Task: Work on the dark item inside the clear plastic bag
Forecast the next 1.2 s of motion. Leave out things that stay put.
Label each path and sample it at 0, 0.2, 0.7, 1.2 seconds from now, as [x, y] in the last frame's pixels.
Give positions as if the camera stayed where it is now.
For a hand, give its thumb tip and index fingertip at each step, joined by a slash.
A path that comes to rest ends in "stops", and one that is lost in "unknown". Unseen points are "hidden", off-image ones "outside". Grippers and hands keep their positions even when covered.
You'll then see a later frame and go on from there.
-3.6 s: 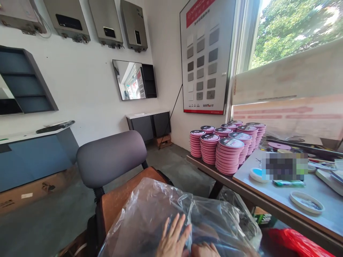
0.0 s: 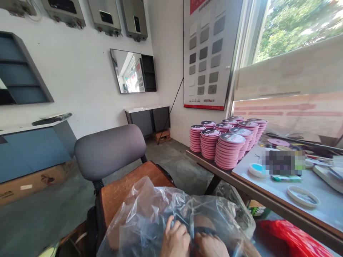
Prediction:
left hand: [192, 242]/[186, 244] [188, 244]/[186, 244] [192, 249]/[192, 247] [184, 245]/[187, 247]
right hand: [202, 245]/[195, 245] [201, 246]/[195, 249] [202, 251]/[202, 251] [201, 250]/[197, 245]

